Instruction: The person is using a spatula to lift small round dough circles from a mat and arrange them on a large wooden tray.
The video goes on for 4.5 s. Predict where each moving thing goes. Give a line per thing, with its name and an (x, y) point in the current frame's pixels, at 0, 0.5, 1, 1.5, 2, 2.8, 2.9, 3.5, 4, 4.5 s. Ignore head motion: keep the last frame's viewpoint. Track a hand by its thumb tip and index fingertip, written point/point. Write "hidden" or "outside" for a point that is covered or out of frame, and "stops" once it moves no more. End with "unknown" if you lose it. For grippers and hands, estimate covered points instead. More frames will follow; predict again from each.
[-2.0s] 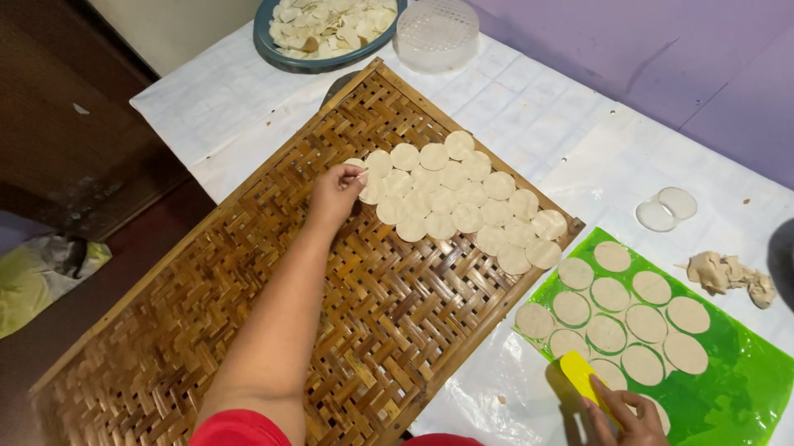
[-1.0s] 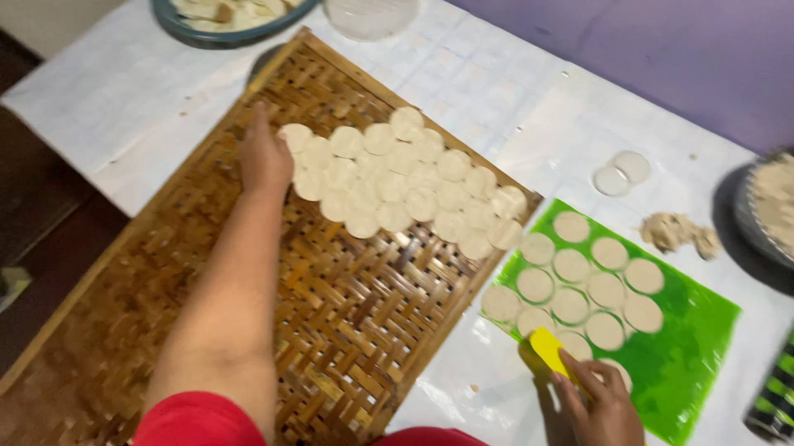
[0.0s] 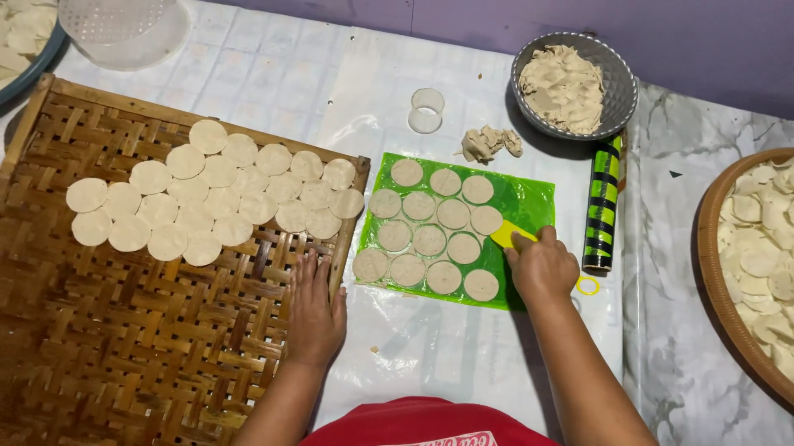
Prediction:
yellow spatula: (521, 242) (504, 222) (409, 275) (414, 276) (425, 273) (458, 255) (492, 241) (500, 212) (469, 200) (363, 268)
round dough circle: (486, 219) (478, 195) (372, 270) (177, 254) (56, 224) (45, 224) stops
round dough circle: (478, 190) (478, 190) (478, 190) (478, 190) (478, 190) (478, 190) (478, 190) (478, 190) (444, 184) (330, 259)
left hand: (341, 289)/(324, 258) (343, 288)/(330, 258) (360, 266)/(366, 258) (159, 266)/(157, 260) (32, 228)/(31, 222) (153, 230)/(101, 204) (226, 243)/(189, 212) (318, 279)/(306, 250) (320, 265)/(311, 238) (328, 251)/(330, 248)
right hand: (508, 255)/(515, 240) (502, 236)/(507, 215) (412, 299)/(403, 272) (418, 297)/(415, 272) (436, 292)/(428, 273) (458, 272)/(463, 252) (484, 258)/(493, 242) (492, 226)/(497, 212) (462, 220)/(466, 196) (361, 292)/(352, 265)

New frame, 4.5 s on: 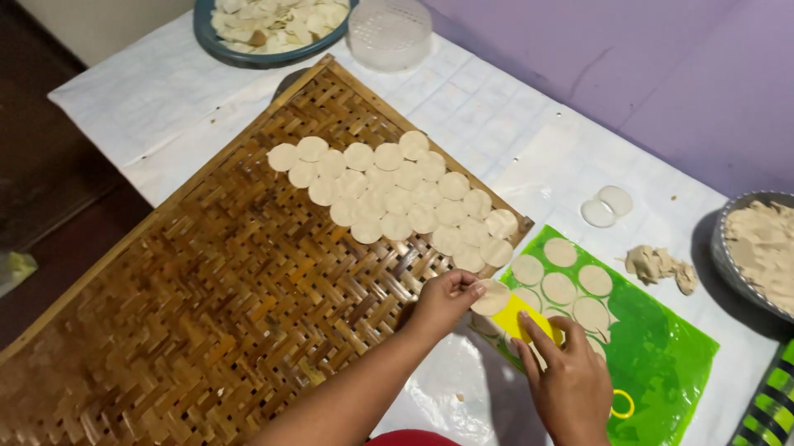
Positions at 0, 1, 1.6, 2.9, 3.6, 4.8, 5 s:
yellow spatula: (528, 325) (551, 342) (550, 351) (653, 340) (673, 265) (639, 314) (633, 312)
round dough circle: (490, 297) (297, 135) stops
left hand: (484, 288)/(483, 286) (285, 123)/(286, 121) (279, 122)/(285, 118) (502, 370)/(510, 341) (507, 373)/(512, 342) (502, 375)/(504, 342) (502, 374)/(504, 342)
right hand: (515, 345)/(520, 317) (552, 359)/(559, 340) (554, 366)/(561, 347) (643, 348)/(656, 341) (689, 268)/(677, 279) (642, 324)/(635, 310) (639, 324)/(628, 309)

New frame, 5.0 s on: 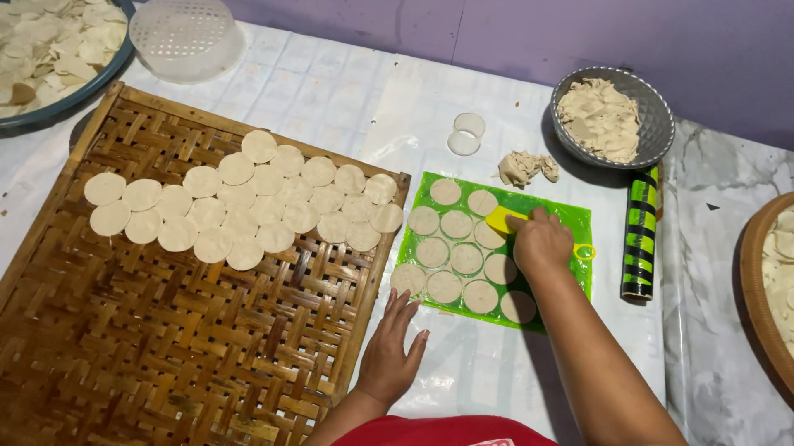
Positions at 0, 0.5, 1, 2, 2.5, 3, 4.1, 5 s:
yellow spatula: (512, 222) (477, 221) (404, 271) (477, 286) (467, 283) (533, 255) (458, 260) (458, 273)
round dough circle: (483, 203) (457, 212) (350, 251) (79, 214) stops
round dough circle: (490, 235) (490, 235) (490, 235) (490, 235) (490, 235) (490, 235) (426, 252) (82, 218)
left hand: (426, 332)/(417, 302) (384, 257)/(401, 253) (349, 256)/(348, 251) (61, 213)/(57, 210) (63, 216)/outside (316, 254)/(292, 217) (382, 261)/(406, 260) (87, 209)/(86, 205)
right hand: (520, 230)/(508, 221) (493, 239)/(476, 217) (429, 288)/(402, 269) (495, 295)/(480, 281) (494, 301)/(473, 283) (546, 272)/(534, 255) (478, 279)/(459, 254) (479, 285)/(463, 269)

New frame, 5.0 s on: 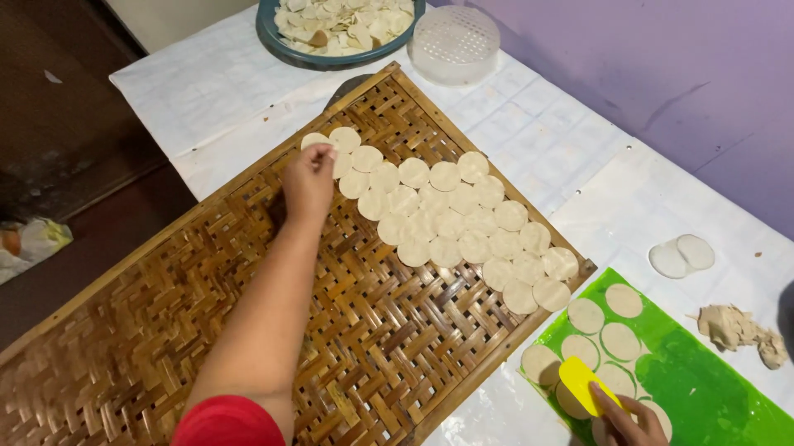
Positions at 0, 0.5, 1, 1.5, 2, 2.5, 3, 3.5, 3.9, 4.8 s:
yellow spatula: (588, 388) (598, 404) (608, 420) (680, 408) (657, 390) (663, 357) (705, 378) stops
round dough circle: (325, 159) (330, 125) stops
bunch of dough trimmings: hidden hidden hidden hidden hidden hidden hidden (648, 351) (646, 384) (608, 408)
left hand: (336, 155)/(336, 152) (321, 113)/(321, 112) (315, 121)/(305, 109) (451, 231)/(442, 188) (514, 395)/(513, 346) (522, 399)/(519, 348) (520, 406)/(522, 354) (518, 402)/(519, 353) stops

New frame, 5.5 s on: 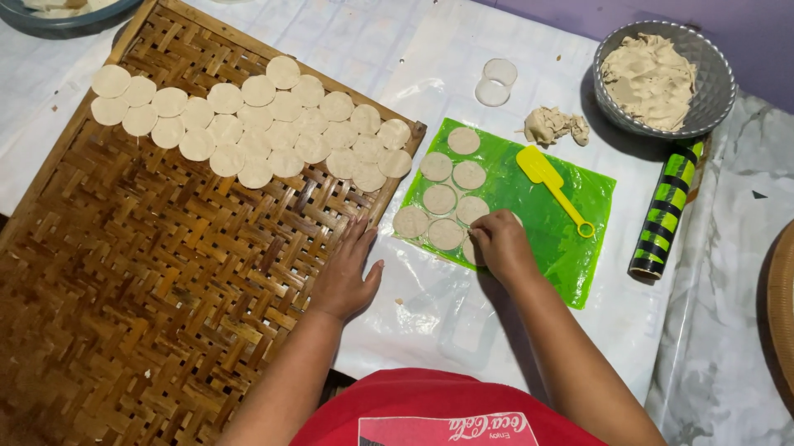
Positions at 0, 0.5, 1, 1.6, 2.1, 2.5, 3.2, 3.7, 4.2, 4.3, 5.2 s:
yellow spatula: (548, 178) (548, 178) (548, 178) (548, 178) (548, 178) (548, 178) (548, 178) (548, 178) (548, 178) (548, 178) (540, 256)
bunch of dough trimmings: (469, 230) (510, 213) (464, 196) (468, 174) (419, 224) (430, 206) (452, 209) (514, 162) (575, 121) (571, 130) (571, 130)
right hand: (475, 231)/(477, 226) (515, 208)/(514, 209) (464, 195)/(470, 190) (470, 175)/(475, 171) (424, 231)/(425, 223) (437, 211)/(436, 208) (460, 208)/(460, 204) (525, 159)/(522, 158) (580, 124)/(580, 117) (567, 168)/(574, 152) (550, 278)/(547, 261)

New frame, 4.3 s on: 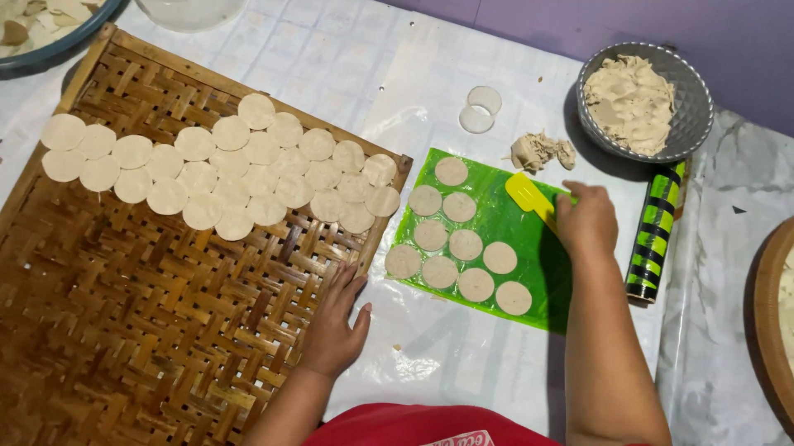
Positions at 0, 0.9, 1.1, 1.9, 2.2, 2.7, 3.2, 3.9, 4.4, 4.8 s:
yellow spatula: (537, 203) (541, 288) (539, 290) (529, 274) (479, 278) (415, 288) (474, 281) (493, 289) (492, 296) (504, 272)
round dough circle: (500, 258) (500, 258) (500, 258) (496, 255) (447, 265) (362, 273) (133, 144) (153, 130) (156, 139) (145, 129)
left hand: (370, 305)/(365, 276) (369, 307)/(367, 279) (369, 307)/(367, 279) (363, 303)/(365, 277) (381, 276)/(408, 280) (358, 272)/(359, 265) (130, 148)/(122, 142) (149, 123)/(143, 116) (156, 145)/(143, 130) (183, 150)/(135, 109)
right hand: (560, 197)/(565, 180) (554, 314)/(550, 297) (555, 315)/(549, 298) (548, 297)/(545, 279) (504, 304)/(497, 284) (440, 317)/(429, 297) (492, 299)/(485, 283) (508, 290)/(504, 290) (512, 312)/(503, 299) (520, 299)/(520, 280)

